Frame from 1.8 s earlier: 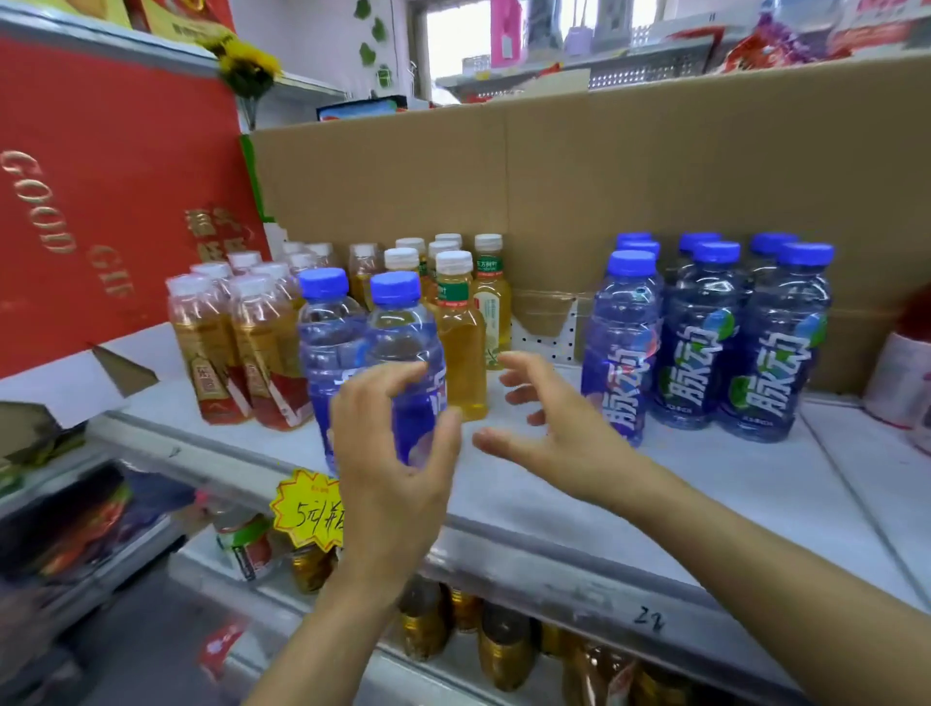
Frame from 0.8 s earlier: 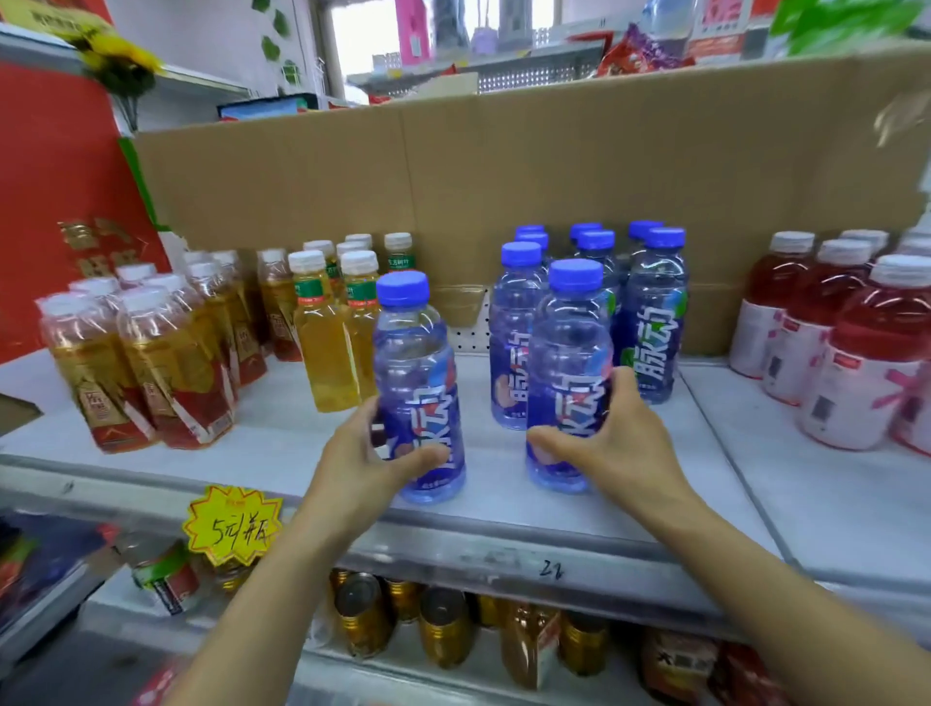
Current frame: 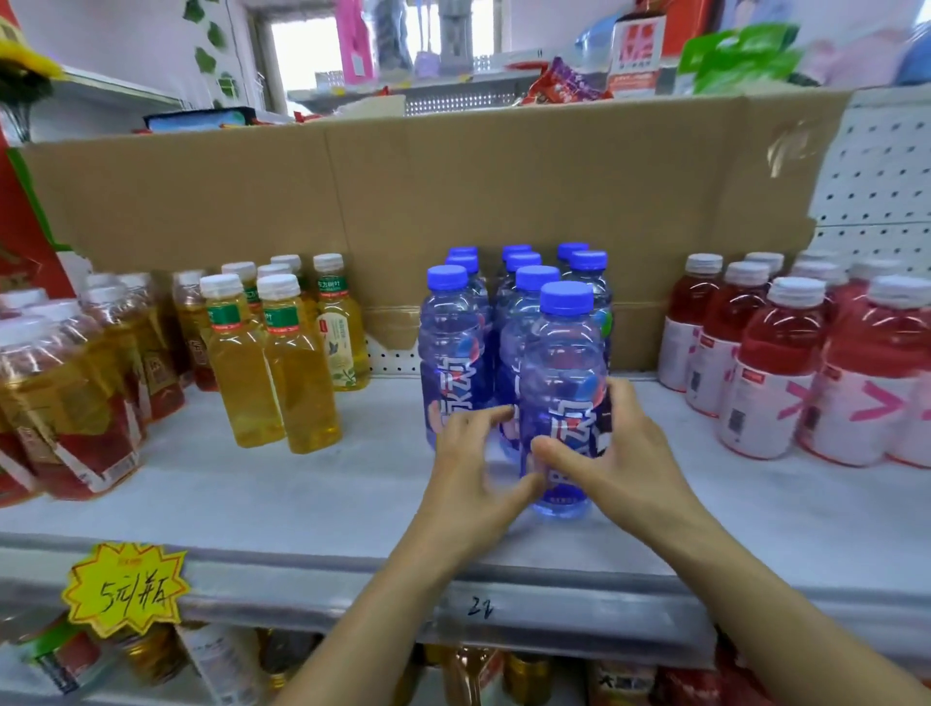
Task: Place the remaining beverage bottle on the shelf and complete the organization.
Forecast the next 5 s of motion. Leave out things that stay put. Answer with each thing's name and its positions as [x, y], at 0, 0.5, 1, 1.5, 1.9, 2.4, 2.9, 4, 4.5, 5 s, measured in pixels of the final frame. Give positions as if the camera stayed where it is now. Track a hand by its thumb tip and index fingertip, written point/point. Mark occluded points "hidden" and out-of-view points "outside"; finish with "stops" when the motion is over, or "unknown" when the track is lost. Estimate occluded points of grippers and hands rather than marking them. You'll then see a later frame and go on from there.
blue Mizone drink bottle: [521, 357] [536, 364] [510, 375] stops
blue Mizone drink bottle: [563, 399] [611, 366] [602, 353] hidden hidden hidden hidden hidden hidden hidden
yellow tea bottle with green neck band: [242, 362] [242, 362] [242, 362] [237, 364] [225, 367] [224, 364] [209, 365] [290, 350] [308, 351] [312, 344]
yellow tea bottle with green neck band: [297, 365] [297, 365] [297, 365] [269, 363] [337, 341] [355, 321] [303, 318] stops
yellow tea bottle with green neck band: [247, 294] [247, 294] [247, 294] [247, 294] [247, 294] [247, 294] [247, 294] [238, 336] [228, 342] [243, 341]
yellow tea bottle with green neck band: [276, 288] [276, 288] [276, 288] [276, 288] [276, 288] [276, 288] [264, 336] [380, 453] stops
left hand: [551, 476]/[516, 406] [538, 437]/[517, 330] [445, 428]/[391, 335] [240, 295]/[234, 254] [229, 301]/[234, 282] [228, 303]/[237, 281] [202, 308]/[214, 292] [256, 284]/[270, 261] [241, 287]/[264, 272] [260, 287]/[283, 270]
right hand: [532, 448]/[573, 389] [580, 402]/[620, 360] [491, 385]/[502, 317] [238, 297]/[251, 281] [333, 288]/[326, 275] [362, 277]/[356, 261] [268, 292]/[269, 265] [252, 289]/[265, 267] [294, 293]/[282, 282] [293, 292]/[287, 275]

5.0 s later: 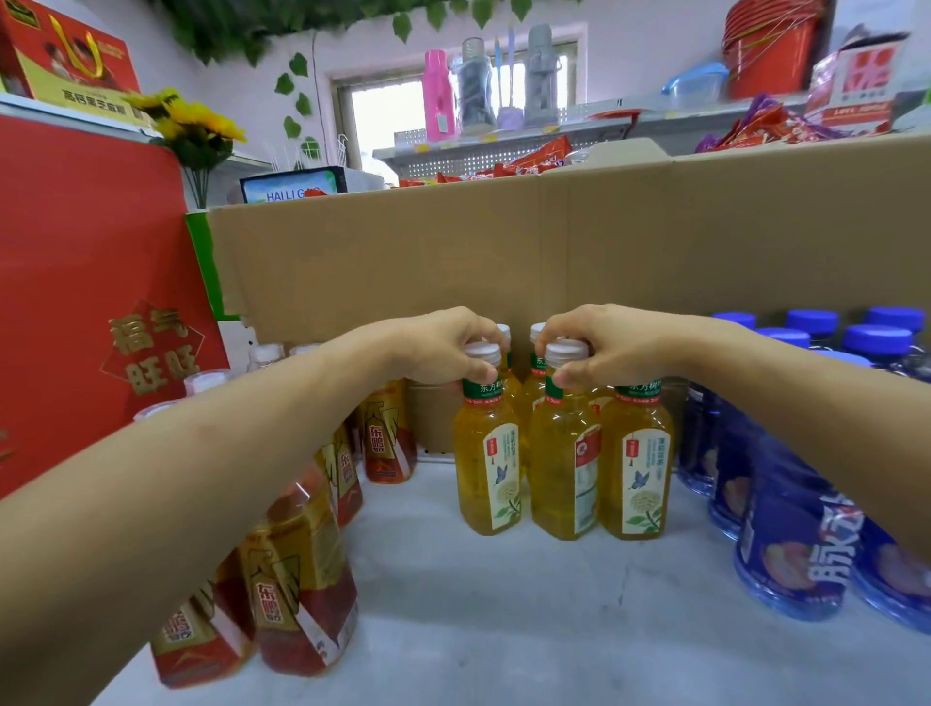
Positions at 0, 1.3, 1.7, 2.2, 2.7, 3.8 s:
yellow tea bottle with green neck band: [564, 444] [604, 472] [597, 470] [590, 453] [574, 444] [581, 462]
yellow tea bottle with green neck band: [487, 443] [499, 483] [497, 483] [500, 458] [498, 447] [497, 457]
left hand: [499, 370]/[511, 346] [515, 386]/[534, 359] [514, 387]/[531, 357] [518, 382]/[523, 344] [512, 373]/[514, 331] [512, 379]/[531, 348]
right hand: [548, 378]/[534, 355] [593, 394]/[603, 389] [575, 390]/[581, 381] [568, 377]/[581, 367] [553, 371]/[567, 359] [562, 381]/[537, 373]

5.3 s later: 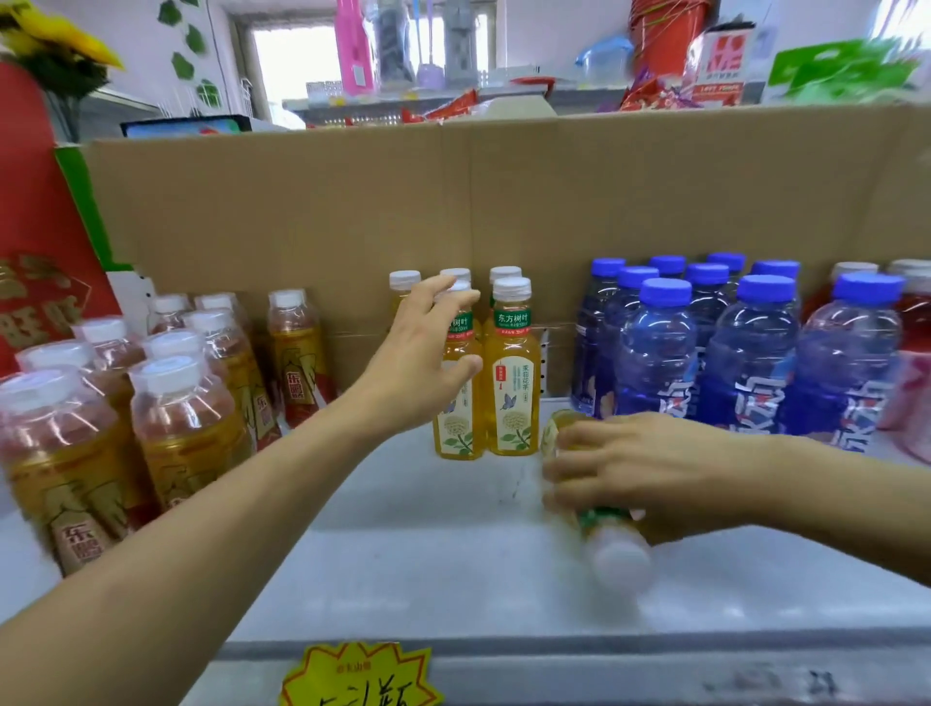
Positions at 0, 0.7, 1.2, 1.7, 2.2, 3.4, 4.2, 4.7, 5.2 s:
yellow tea bottle with green neck band: [594, 502] [582, 436] [580, 437] [579, 437] [579, 437] [578, 438] [578, 437] [565, 430] [549, 437]
yellow tea bottle with green neck band: [404, 320] [404, 320] [404, 320] [404, 320] [404, 320] [389, 363] [418, 432] [433, 421] [444, 417]
left hand: [477, 352]/[475, 285] [557, 294]/[519, 297] [543, 297]/[533, 287] [508, 300]/[552, 277] [459, 302]/[471, 276] [398, 288]/[382, 272] [487, 285]/[423, 321] [474, 502]/[441, 425] [481, 505]/[443, 438]
right hand: [598, 537]/[535, 503] [564, 405]/[555, 360] [567, 407]/[561, 363] [581, 285]/[557, 299] [503, 316]/[468, 309] [551, 351]/[515, 322] [544, 363]/[539, 302] [521, 518]/[562, 433] [532, 542]/[531, 455]

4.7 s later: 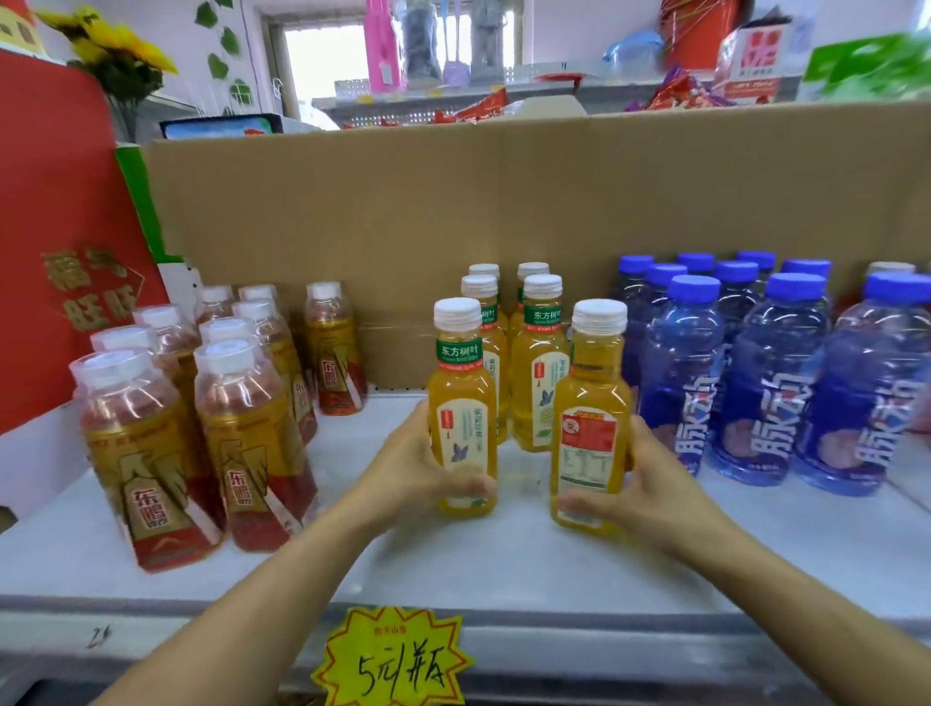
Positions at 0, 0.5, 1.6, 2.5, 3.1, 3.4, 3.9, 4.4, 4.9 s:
yellow tea bottle with green neck band: [591, 419] [575, 425] [562, 395] [329, 405] stops
yellow tea bottle with green neck band: [463, 408] [472, 404] [478, 390] [468, 397] stops
Dongpeng energy drink bottle: [172, 354] [172, 354] [172, 354] [172, 354] [172, 354] [172, 354] [172, 354] [172, 354] [226, 351]
Dongpeng energy drink bottle: [276, 367] [276, 367] [276, 367] [276, 367] [276, 367] [276, 367] [276, 367] [276, 367] [306, 346]
Dongpeng energy drink bottle: [217, 320] [217, 320] [217, 320] [214, 327] [212, 331] [230, 337] [242, 343] [239, 339] hidden
Dongpeng energy drink bottle: [263, 317] [263, 317] [263, 317] [263, 317] [263, 317] [263, 317] [287, 319] [272, 317] [287, 313]
Dongpeng energy drink bottle: [335, 349] [335, 349] [335, 349] [335, 349] [289, 323] [293, 316] [299, 322] stops
left hand: [502, 485]/[470, 412] [508, 488]/[471, 424] [498, 464]/[467, 403] [134, 271]/[144, 260] [212, 288]/[214, 256] [230, 308]/[241, 285] [251, 305]/[261, 290] [236, 290]/[243, 284] [258, 319]/[272, 307]
right hand: [548, 500]/[588, 422] [559, 522]/[558, 441] [547, 470]/[577, 412] [118, 332]/[154, 343] [301, 296]/[306, 274] [315, 291]/[329, 279] [266, 295]/[265, 273] [212, 270]/[230, 282] [289, 315]/[288, 293]

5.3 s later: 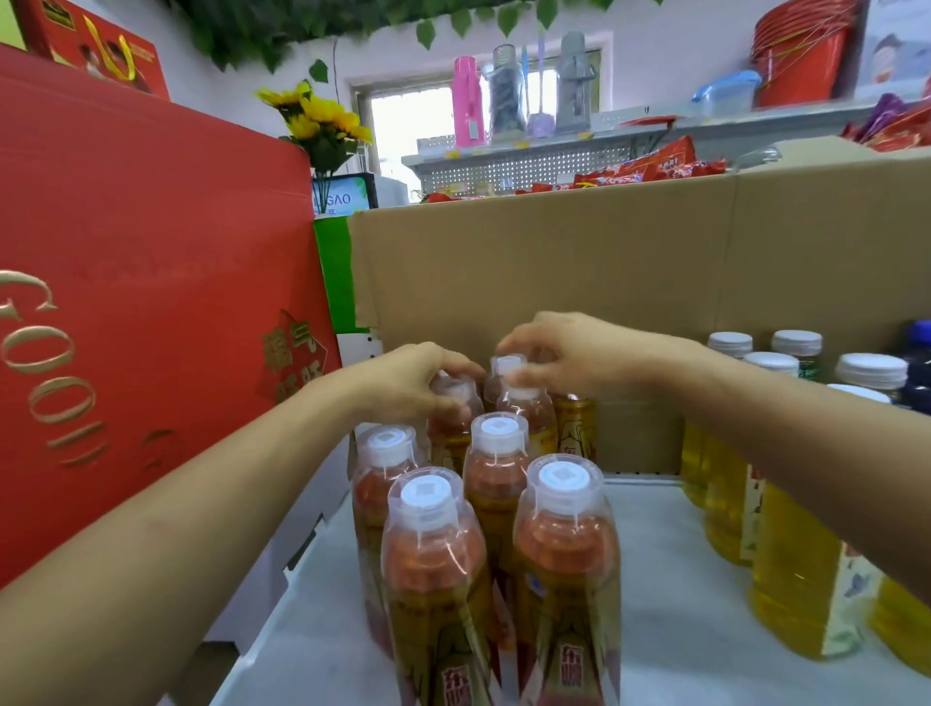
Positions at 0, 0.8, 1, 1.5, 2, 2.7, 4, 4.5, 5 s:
Dongpeng energy drink bottle: [439, 604] [439, 604] [439, 604] [458, 582] [498, 541] [508, 534] [520, 511] stops
Dongpeng energy drink bottle: [567, 590] [567, 590] [567, 590] [572, 580] [601, 537] [604, 538] [613, 523] [611, 523] [597, 498]
Dongpeng energy drink bottle: [383, 531] [383, 548] [383, 551] [392, 529] [433, 507] [429, 512] [443, 513] [440, 517] [443, 494]
Dongpeng energy drink bottle: [498, 502] [603, 475] [599, 462] [601, 486] [601, 486] [601, 486] [575, 455] [571, 460] [578, 435]
Dongpeng energy drink bottle: [454, 444] [439, 486] [439, 486] [439, 486] [439, 486] [439, 486] [447, 435] [431, 441] [438, 429]
Dongpeng energy drink bottle: [529, 437] [508, 477] [508, 477] [508, 477] [508, 477] [508, 477] [508, 477] [508, 477] [499, 433]
left hand: [468, 410]/[486, 378] [447, 431]/[461, 421] [438, 419]/[448, 399] outside/[366, 483] [450, 523]/[427, 468] [523, 616]/[406, 470] [402, 411]/[448, 442] [446, 518]/[414, 447] [468, 553]/[434, 466]
right hand: [498, 372]/[486, 352] [568, 393]/[596, 402] [562, 388]/[576, 382] [537, 662]/[563, 544] [569, 597]/[599, 515] [579, 598]/[608, 514] [591, 433]/[581, 460] [646, 446]/[618, 463] [567, 566]/[589, 480]

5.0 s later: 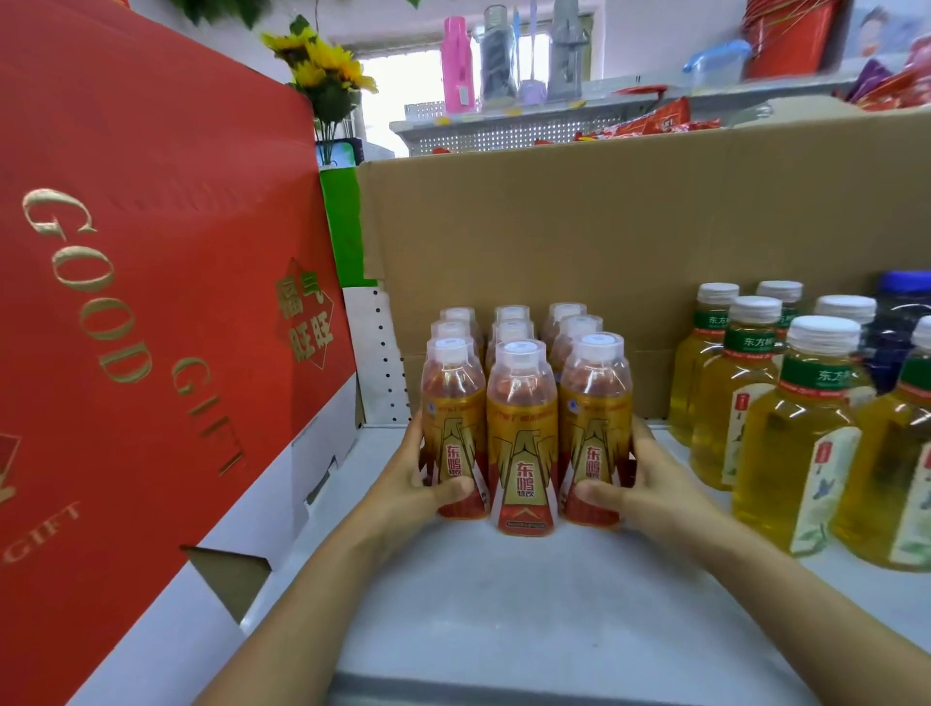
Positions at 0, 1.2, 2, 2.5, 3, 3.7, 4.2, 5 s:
yellow tea bottle with green neck band: [851, 349] [851, 349] [851, 349] [818, 362] [797, 363] [778, 364] stops
yellow tea bottle with green neck band: [735, 396] [735, 396] [735, 396] [736, 348] [742, 345] [753, 338] stops
yellow tea bottle with green neck band: [895, 459] [895, 459] [895, 459] [836, 410] [835, 413] [864, 410] stops
yellow tea bottle with green neck band: [797, 437] [797, 437] [797, 437] [765, 411] [776, 412] [794, 413] stops
left hand: [477, 481]/[444, 403] [507, 494]/[446, 407] outside/[769, 400] [795, 466]/[757, 409] [810, 477]/[744, 411] outside outside outside
right hand: [568, 488]/[588, 414] [558, 496]/[596, 400] outside [829, 457]/[832, 396] [826, 462]/[826, 408] outside outside outside

